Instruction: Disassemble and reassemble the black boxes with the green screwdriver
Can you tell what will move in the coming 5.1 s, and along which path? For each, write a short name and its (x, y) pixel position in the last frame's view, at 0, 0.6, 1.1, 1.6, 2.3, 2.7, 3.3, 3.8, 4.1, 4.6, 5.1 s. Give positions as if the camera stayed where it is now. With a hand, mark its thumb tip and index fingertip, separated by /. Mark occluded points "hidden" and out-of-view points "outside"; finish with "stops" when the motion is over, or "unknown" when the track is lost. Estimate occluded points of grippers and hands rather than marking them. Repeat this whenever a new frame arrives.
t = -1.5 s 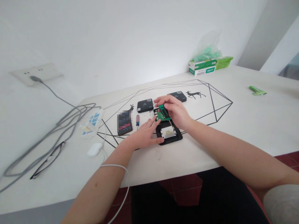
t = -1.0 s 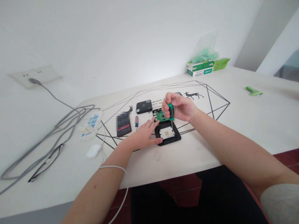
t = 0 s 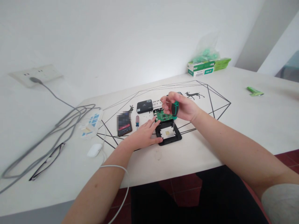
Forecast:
green and black screwdriver: (175, 113) (171, 115) (170, 113) (170, 114) (171, 113) (170, 116) (169, 114) (170, 114) (171, 114) (168, 115) (172, 112)
right hand: (173, 97)/(175, 103) (170, 104)/(169, 103) (168, 105)/(170, 103) (170, 104)/(169, 103) (167, 106)/(169, 103) (169, 106)/(167, 105) (167, 102)/(166, 104) (166, 110)/(168, 103) (165, 105)/(169, 100) (166, 107)/(166, 104) (162, 106)/(168, 105)

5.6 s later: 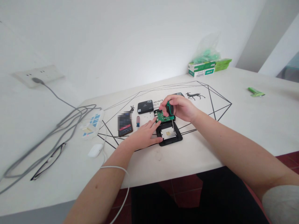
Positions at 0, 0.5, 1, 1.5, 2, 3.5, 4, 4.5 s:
green and black screwdriver: (171, 113) (169, 109) (167, 115) (168, 114) (168, 109) (189, 108) stops
black box cover with metal plate and label: (169, 133) (169, 133) (169, 133) (169, 133) (169, 133) (169, 134) (173, 143) (167, 162)
left hand: (163, 139)/(161, 122) (163, 139)/(160, 121) (163, 139)/(160, 121) (163, 139)/(160, 121) (162, 139)/(160, 121) (169, 149)/(165, 134) (166, 158)/(168, 141) (178, 159)/(183, 143)
right hand: (169, 103)/(165, 105) (158, 108)/(163, 103) (161, 108)/(159, 104) (160, 113)/(164, 106) (161, 109)/(162, 102) (169, 110)/(171, 108) (171, 117)/(169, 112) (169, 105)/(169, 104)

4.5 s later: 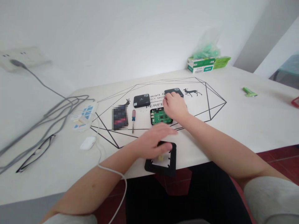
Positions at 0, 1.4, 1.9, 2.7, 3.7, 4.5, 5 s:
green and black screwdriver: (186, 106) (186, 106) (186, 106) (186, 106) hidden (165, 103) (162, 105)
black box cover with metal plate and label: (161, 158) (161, 113) (160, 116) stops
black box body with green circuit board: (161, 116) (161, 123) (159, 124) (163, 124) (164, 122) (162, 124) (162, 124)
left hand: (173, 155)/(178, 140) (158, 122)/(150, 105) (158, 125)/(152, 108) (158, 123)/(155, 112) (159, 120)/(156, 111) (142, 114)/(143, 113) (142, 114)/(144, 113)
right hand: (166, 102)/(166, 101) (164, 125)/(153, 105) (164, 127)/(154, 110) (160, 125)/(158, 108) unknown

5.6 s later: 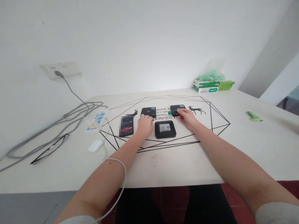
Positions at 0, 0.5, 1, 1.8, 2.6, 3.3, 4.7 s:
green and black screwdriver: (172, 113) (172, 115) (172, 115) (175, 114) (173, 115) (172, 115) (164, 119)
left hand: (151, 122)/(154, 121) (154, 123)/(158, 123) (155, 124)/(159, 123) (156, 124)/(158, 124) (154, 123)/(157, 122) (154, 124)/(159, 123) (144, 123)/(146, 124)
right hand: (176, 110)/(177, 112) (176, 110)/(178, 113) (177, 109)/(178, 113) (178, 109)/(181, 112) (178, 109)/(180, 112) (177, 110)/(178, 113) (169, 119)/(169, 116)

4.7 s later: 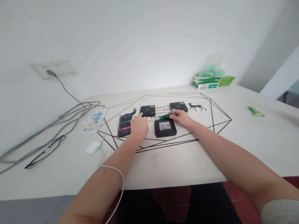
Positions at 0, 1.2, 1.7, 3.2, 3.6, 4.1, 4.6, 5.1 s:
green and black screwdriver: (163, 117) (172, 116) (172, 116) (159, 117) (159, 117) (160, 117) (169, 111) (182, 110)
left hand: (143, 122)/(145, 122) (153, 123)/(156, 122) (155, 126)/(158, 123) (137, 120)/(139, 119) (138, 121)/(140, 120) (138, 122)/(140, 121) (142, 122)/(144, 120) (166, 130)/(165, 120)
right hand: (169, 117)/(169, 114) (178, 114)/(175, 109) (177, 115)/(175, 109) (164, 118)/(164, 113) (164, 117)/(164, 114) (165, 116)/(166, 113) (174, 107)/(175, 105) (188, 103)/(187, 103)

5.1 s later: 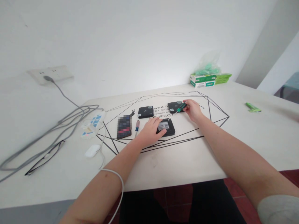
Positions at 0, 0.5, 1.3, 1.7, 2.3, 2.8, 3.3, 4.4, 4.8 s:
green and black screwdriver: (179, 110) (179, 110) (183, 109) (184, 109) (177, 106) (157, 109) stops
left hand: (164, 130)/(163, 120) (168, 135)/(167, 121) (165, 138)/(162, 118) (169, 139)/(165, 116) (166, 141)/(156, 121) (167, 141)/(157, 121) stops
right hand: (185, 103)/(185, 102) (185, 104)/(184, 103) (187, 102)/(188, 102) (187, 102)/(189, 102) (181, 99)/(182, 96) (155, 106)/(153, 102) (153, 109)/(153, 104) (162, 105)/(159, 101) (161, 107)/(158, 102)

